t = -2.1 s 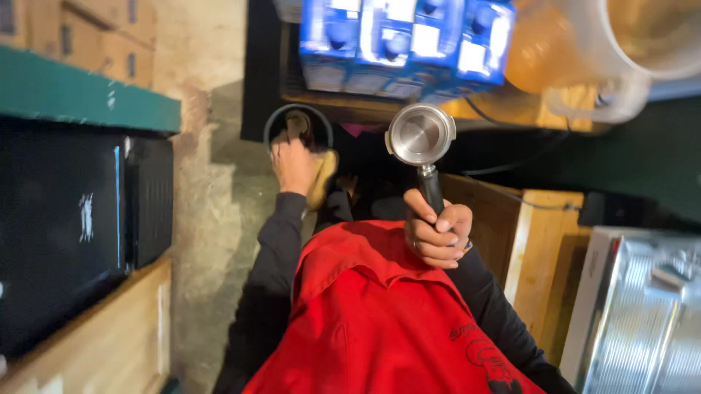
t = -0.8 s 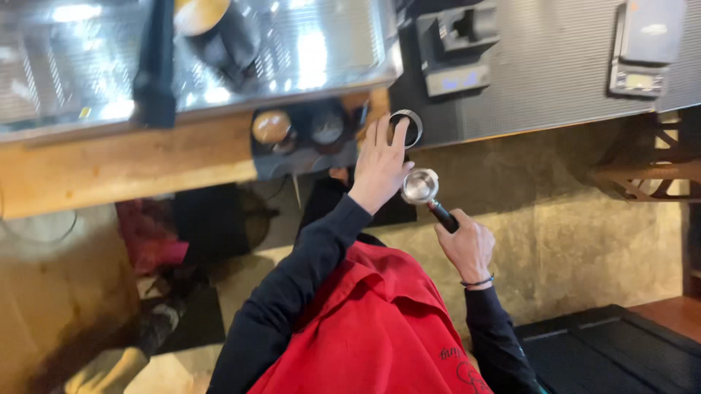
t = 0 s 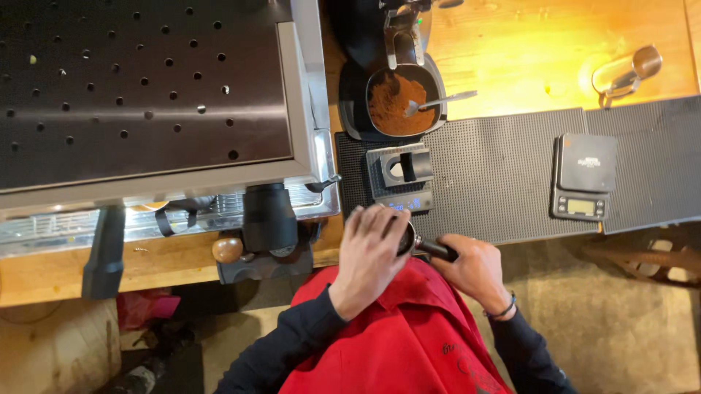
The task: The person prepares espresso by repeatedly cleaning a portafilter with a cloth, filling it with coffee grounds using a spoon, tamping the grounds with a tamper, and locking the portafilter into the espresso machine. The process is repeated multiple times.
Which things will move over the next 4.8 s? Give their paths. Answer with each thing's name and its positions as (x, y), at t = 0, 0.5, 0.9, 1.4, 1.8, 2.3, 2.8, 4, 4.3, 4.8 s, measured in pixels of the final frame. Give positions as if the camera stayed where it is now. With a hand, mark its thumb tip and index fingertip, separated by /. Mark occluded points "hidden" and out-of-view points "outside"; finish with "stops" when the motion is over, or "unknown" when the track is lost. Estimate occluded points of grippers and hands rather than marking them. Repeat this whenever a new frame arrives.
steel portafilter with black handle: (418, 244) (439, 193) (435, 168) (427, 164) (435, 163) stops
metal dosing ring: (395, 236) (419, 184) (416, 165) (404, 163) stops
metal spoon: (438, 102) (438, 102) (438, 102) (438, 102) (438, 102) (437, 95) (435, 85) (439, 143) (441, 145) (448, 88)
left hand: (406, 256)/(408, 213) (431, 204)/(422, 155) (429, 230)/(436, 208) (395, 213)/(383, 203) (420, 235)/(429, 202) (406, 198)/(410, 183) (369, 116)/(358, 104) (360, 133)/(364, 119) (360, 130)/(363, 116) (367, 128)/(369, 116)
right hand: (432, 262)/(441, 242) (451, 207)/(459, 190) (449, 181)/(454, 167) (442, 190)/(439, 145) (461, 120)/(465, 108) (446, 92)/(439, 96) (441, 77)/(436, 82) (453, 140)/(447, 141) (466, 146)/(457, 143) (462, 80)/(456, 82)

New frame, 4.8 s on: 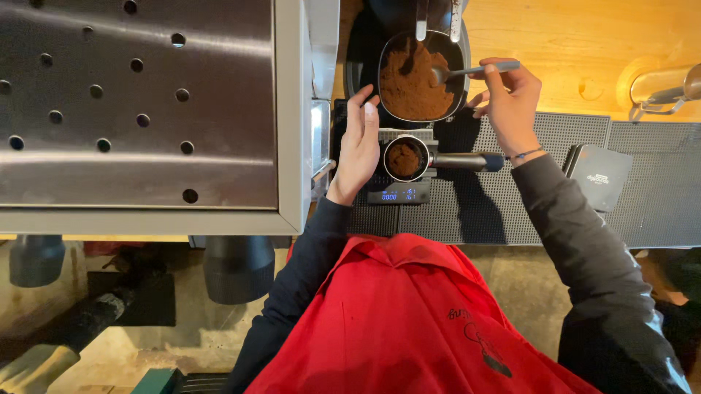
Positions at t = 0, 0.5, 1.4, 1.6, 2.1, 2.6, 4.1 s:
metal spoon: (471, 71) (490, 105) (481, 138) (488, 129) (498, 108) (467, 143) (470, 133)
left hand: (369, 108)/(373, 90) (371, 113)/(374, 93) (368, 115)/(372, 97) (367, 117)/(371, 98) (373, 128)/(369, 105) (377, 131)/(376, 107) (375, 131)/(376, 108)
right hand: (490, 65)/(481, 65) (512, 100)/(502, 99) (510, 132)/(502, 129) (520, 122)/(512, 120) (523, 106)/(515, 104) (489, 132)/(481, 132) (495, 119)/(490, 120)

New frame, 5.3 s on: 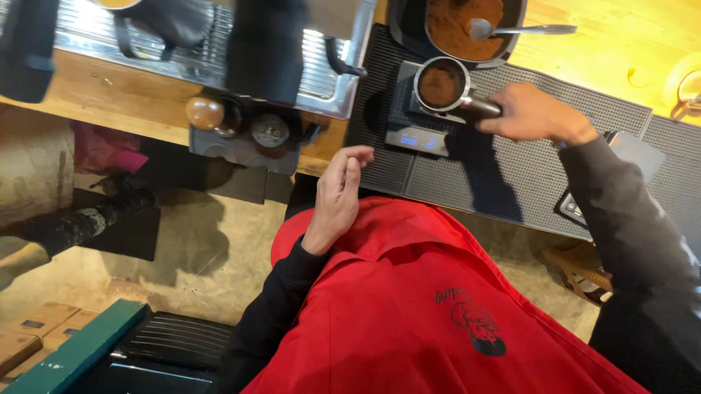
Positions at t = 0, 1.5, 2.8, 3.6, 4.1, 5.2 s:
steel portafilter with black handle: (464, 98) (280, 194) (275, 193) (261, 190) (259, 190) (265, 195)
metal dosing ring: (441, 84) (245, 175) (331, 154) stops
round black coffee distributor: (269, 130) (269, 130) (256, 176) (296, 170) (262, 142) (266, 125)
tamper with wooden handle: (209, 114) (209, 114) (209, 114) (209, 114) (209, 114) (505, 20)
left hand: (352, 156)/(370, 147) (296, 224)/(296, 227) (290, 228)/(291, 229) (282, 223)/(276, 231) (278, 221)/(272, 231) (296, 225)/(301, 232)
right hand: (476, 130)/(501, 130) (237, 191)/(258, 156) (272, 192)/(241, 173) (254, 131)/(295, 155) (244, 152)/(262, 126) (530, 31)/(531, 62)

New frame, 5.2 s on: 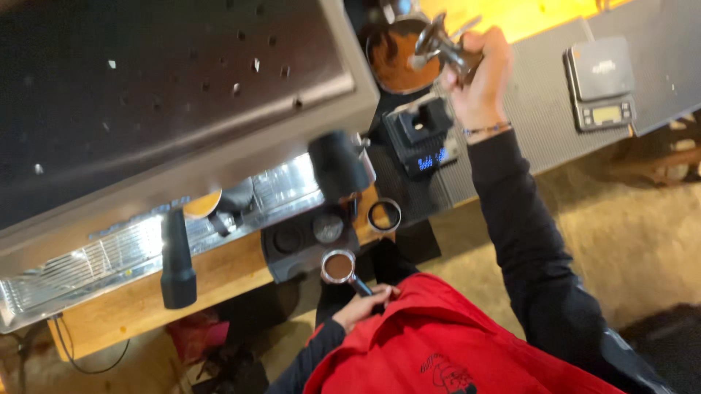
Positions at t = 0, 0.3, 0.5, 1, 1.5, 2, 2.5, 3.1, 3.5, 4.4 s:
steel portafilter with black handle: (352, 279) (352, 271) (353, 273) (359, 275) (369, 268) (377, 273) (360, 273) (328, 286) (208, 287) (11, 285)
tamper with wooden handle: (447, 49) (428, 2) (427, 7) (419, 193) (332, 263) (337, 260) (271, 244) stops
left hand: (389, 289)/(396, 292) (396, 277)/(403, 278) (396, 275)/(404, 276) (404, 282)/(407, 286) (400, 293)/(400, 298) (402, 298)/(401, 303) (382, 296)/(384, 300) (304, 311)/(285, 289) (209, 369)/(207, 328) outside
right hand: (468, 44)/(483, 58) (446, 3)/(459, 14) outside/(459, 15) (422, 174)/(426, 165) (344, 287)/(333, 288) (337, 257)/(343, 258) (286, 245)/(263, 246) (318, 312)/(327, 317) (213, 330)/(218, 330) (3, 282)/(16, 265)

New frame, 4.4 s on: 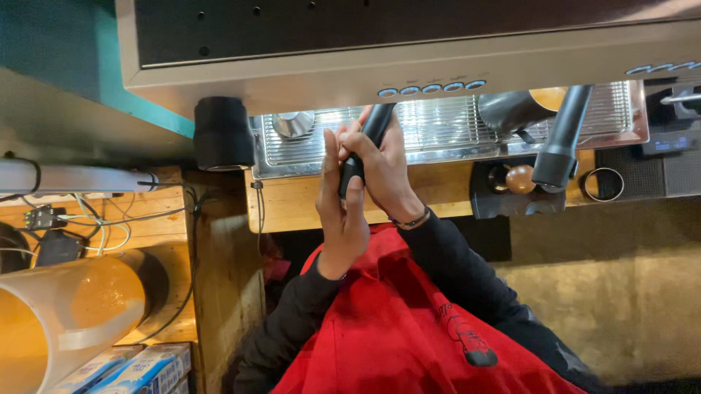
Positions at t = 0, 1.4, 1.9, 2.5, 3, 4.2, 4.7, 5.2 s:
steel portafilter with black handle: (565, 131) (565, 131) (565, 131) (571, 131) (513, 121) outside outside outside
tan cleaning cloth: (281, 381) (281, 381) (281, 381) (281, 381) (281, 381) (281, 381) (281, 381) (295, 372)
dark metal pitcher with handle: (519, 108) (471, 115) (378, 122) (382, 120) (403, 112) hidden hidden hidden
left hand: (351, 174)/(333, 131) (417, 301)/(415, 295) (416, 279)/(410, 281) (405, 215)/(398, 195) (426, 153)/(413, 139) (301, 349)/(313, 359) (303, 365)/(308, 363) (315, 361)/(298, 376)
right hand: (344, 131)/(358, 119) (492, 148)/(475, 161) (411, 142)/(394, 155) (574, 93)/(575, 114) (532, 80)/(539, 98) outside (271, 393)/(263, 385) outside/(282, 387)

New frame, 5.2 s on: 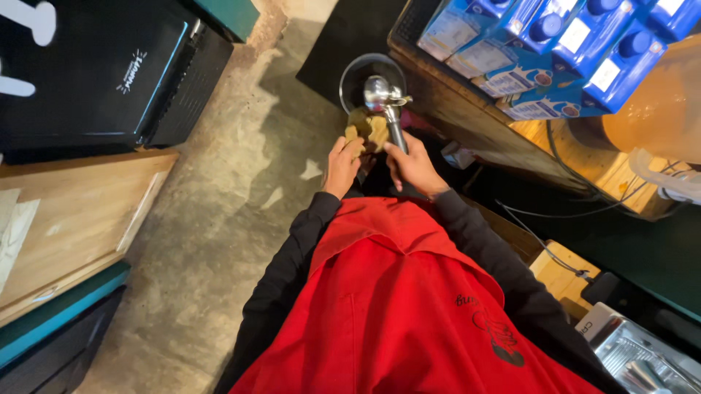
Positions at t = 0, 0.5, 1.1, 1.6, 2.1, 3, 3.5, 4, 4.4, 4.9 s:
steel portafilter with black handle: (388, 109) (435, 149) (426, 111) (420, 107) (468, 124) (517, 151) (524, 262) outside outside outside
tan cleaning cloth: (366, 132) (365, 112) (413, 122) (390, 87) (337, 95) (379, 117) (352, 111) (373, 117) (373, 117) hidden
left hand: (360, 156)/(360, 133) (350, 110)/(348, 114) (400, 107)/(375, 44) (290, 59)/(346, 3) (341, 108)/(327, 79) (372, 95)/(385, 75) (412, 141)/(416, 116) (442, 344)/(443, 330) outside outside
right hand: (386, 142)/(392, 148) (445, 180)/(440, 188) (416, 167)/(413, 173) (422, 149)/(430, 145) (462, 185)/(462, 189) (493, 215)/(486, 211) (480, 304)/(477, 298) outside outside outside

